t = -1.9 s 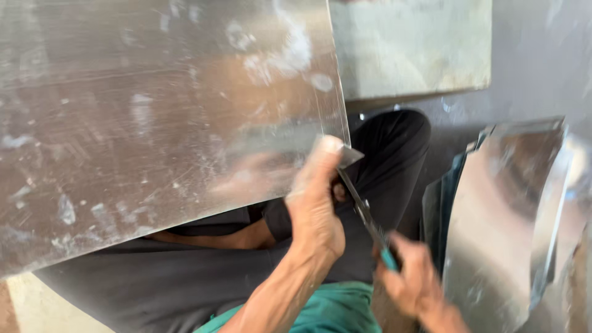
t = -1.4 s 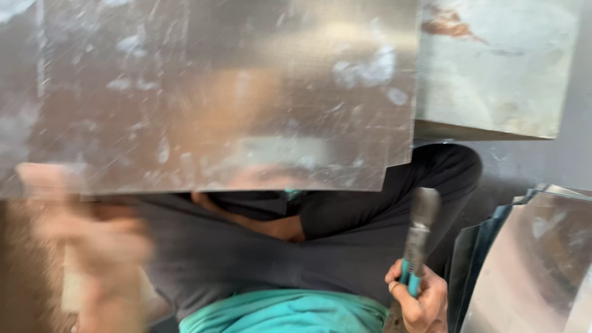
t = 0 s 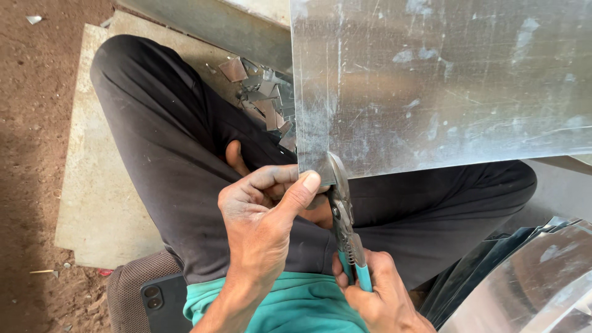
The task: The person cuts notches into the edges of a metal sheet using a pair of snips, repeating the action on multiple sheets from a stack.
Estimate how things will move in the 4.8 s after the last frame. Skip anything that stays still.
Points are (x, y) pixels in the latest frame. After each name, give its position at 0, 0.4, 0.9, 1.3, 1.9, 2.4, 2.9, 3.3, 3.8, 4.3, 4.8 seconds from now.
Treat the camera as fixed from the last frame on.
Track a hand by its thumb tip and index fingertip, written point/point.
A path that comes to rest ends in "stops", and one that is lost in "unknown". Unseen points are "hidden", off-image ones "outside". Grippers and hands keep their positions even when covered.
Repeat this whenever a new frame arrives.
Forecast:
teal-handled tin snips: (345, 227) (355, 236) (423, 276) (443, 269) (438, 257) (453, 257) (403, 245) (410, 246) (345, 220) (349, 212) (356, 211)
shiny scratched metal sheet: (444, 83) (495, 81) (448, 85) (456, 94) (513, 76) (464, 21) (479, 11) (516, 20) (496, 39) (457, 36) (485, 48)
left hand: (311, 177)/(311, 170) (329, 105)/(317, 151) (484, 218)/(472, 209) (482, 223)/(472, 211) (523, 191)/(491, 179) (514, 209)/(497, 183) (441, 135)/(423, 142) (230, 57)/(245, 70) (311, 159)/(314, 148) (310, 153)/(314, 147) (343, 54)/(329, 105)
right hand: (351, 290)/(336, 274) (384, 302)/(365, 285) (409, 326)/(392, 278) (428, 327)/(415, 268) (445, 307)/(445, 300) (436, 291)/(429, 280) (390, 288)/(389, 284) (385, 287)/(378, 274) (354, 271)/(329, 246) (361, 280)/(349, 238) (357, 256)/(355, 247)

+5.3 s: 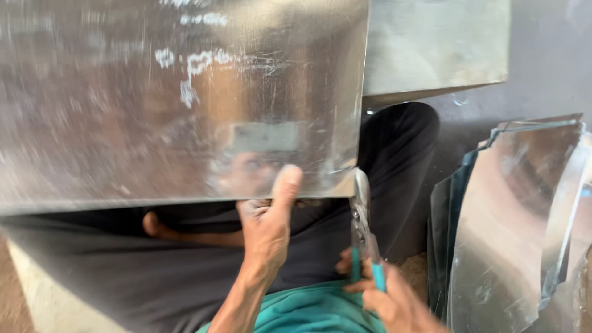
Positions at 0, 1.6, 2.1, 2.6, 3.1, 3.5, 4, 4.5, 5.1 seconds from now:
teal-handled tin snips: (363, 233) (359, 227) (312, 238) (279, 237) (287, 232) (315, 249) (359, 242) (367, 232) (367, 232)
shiny scratched metal sheet: (180, 97) (170, 107) (293, 85) (251, 111) (244, 113) (264, 99) (257, 79) (287, 83) (251, 67)
left hand: (282, 181)/(287, 186) (219, 220)/(229, 186) (186, 202)/(205, 200) (187, 214)/(196, 205) (185, 199)/(194, 200) (168, 174)/(195, 208) (367, 176)/(359, 167) (377, 175)/(340, 137) (354, 159)/(349, 160)
right hand: (368, 299)/(346, 254) (371, 271)/(368, 258) (329, 313)/(310, 271) (271, 320)/(257, 264) (279, 290)/(279, 285) (330, 294)/(333, 284) (355, 306)/(335, 258) (364, 290)/(349, 250) (381, 265)/(395, 240)

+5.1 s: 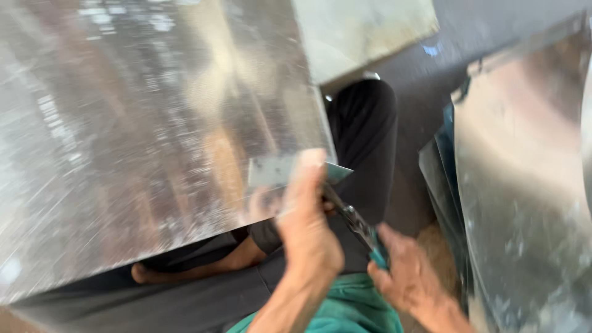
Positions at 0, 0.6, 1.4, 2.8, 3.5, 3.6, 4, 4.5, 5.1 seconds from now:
teal-handled tin snips: (359, 227) (269, 212) (269, 212) (269, 212) (269, 212) (269, 212) (289, 210) (314, 208) (350, 229)
shiny scratched metal sheet: (157, 125) outside (424, 96) hidden hidden hidden hidden (517, 139) (517, 139)
left hand: (299, 173)/(301, 171) (55, 279)/(79, 264) (324, 184)/(315, 212) outside outside outside (184, 331)/(183, 320) (193, 286)/(215, 249) (174, 282)/(206, 266)
right hand: (377, 259)/(384, 229) (257, 244)/(267, 207) (505, 268)/(492, 265) outside outside outside (295, 220)/(289, 209) (315, 223)/(310, 179) (382, 281)/(367, 260)

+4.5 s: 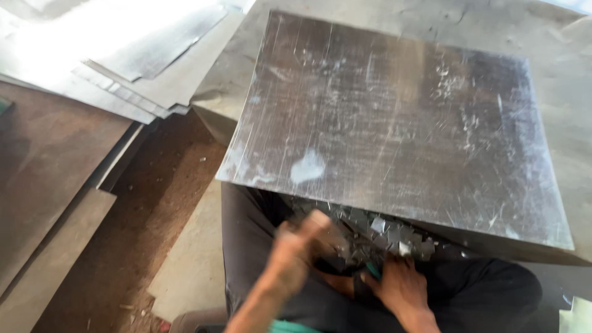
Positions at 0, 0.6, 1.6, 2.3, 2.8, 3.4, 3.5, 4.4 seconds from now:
teal-handled tin snips: (370, 268) (387, 305) outside (371, 321) outside (370, 316) (366, 311) (352, 285)
shiny metal sheet with a white smudge: (393, 130) (393, 130) (393, 130) (393, 130) (405, 118) (347, 121) (340, 119) (344, 132)
left hand: (320, 220)/(325, 220) (308, 211)/(318, 222) (366, 321)/outside (355, 305)/(378, 313) (298, 200)/(304, 206) (312, 218)/(312, 220) (311, 220)/(314, 220) (311, 170)/(303, 198)
right hand: (365, 277)/(387, 247) outside (400, 332)/(402, 327) outside/(379, 322) outside outside outside (361, 330)/(358, 320)

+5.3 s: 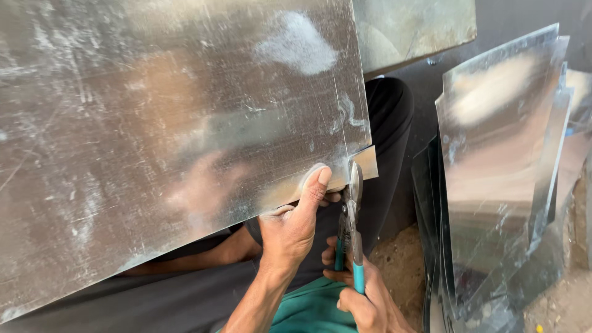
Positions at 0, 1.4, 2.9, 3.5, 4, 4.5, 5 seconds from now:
teal-handled tin snips: (352, 231) (345, 240) (332, 261) (363, 243) (365, 237) (357, 233) (352, 212)
shiny metal sheet with a white smudge: (176, 120) (241, 88) (159, 107) (223, 117) (218, 116) (122, 122) (187, 45)
left hand: (325, 177)/(326, 169) (110, 259)/(120, 251) (202, 209)/(225, 238) (351, 188)/(322, 160) (343, 194)/(331, 175) (305, 204)/(293, 180) (181, 199)/(213, 187)
right hand: (345, 300)/(341, 280) (353, 292)/(347, 287) (361, 313)/(335, 297) (362, 307)/(346, 256) (363, 284)/(364, 276) (361, 279)/(360, 274) (355, 268)/(350, 261)

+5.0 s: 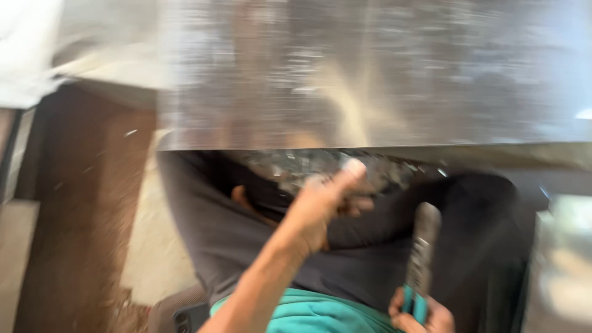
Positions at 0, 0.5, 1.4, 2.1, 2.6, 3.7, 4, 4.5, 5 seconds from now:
teal-handled tin snips: (420, 264) (337, 250) (310, 224) (403, 241) (400, 229) (394, 239) (394, 247) (328, 236) (333, 232)
shiny metal sheet with a white smudge: (379, 69) (343, 68) (299, 80) (267, 88) (330, 97) (271, 83) (373, 91) (353, 97) (344, 94)
left hand: (338, 161)/(349, 169) (235, 164)/(245, 166) (239, 155)/(246, 159) (334, 169)/(327, 192) (397, 165)/(376, 144) (214, 146)/(223, 134) (235, 171)/(241, 173) (281, 181)/(288, 179) (273, 159)/(277, 171)
right hand: (403, 318)/(400, 308) (347, 297)/(333, 282) (310, 270)/(305, 262) (394, 292)/(376, 263) (388, 273)/(373, 238) (396, 278)/(396, 275) (385, 295)/(381, 285) (333, 296)/(314, 254) (333, 279)/(330, 273)

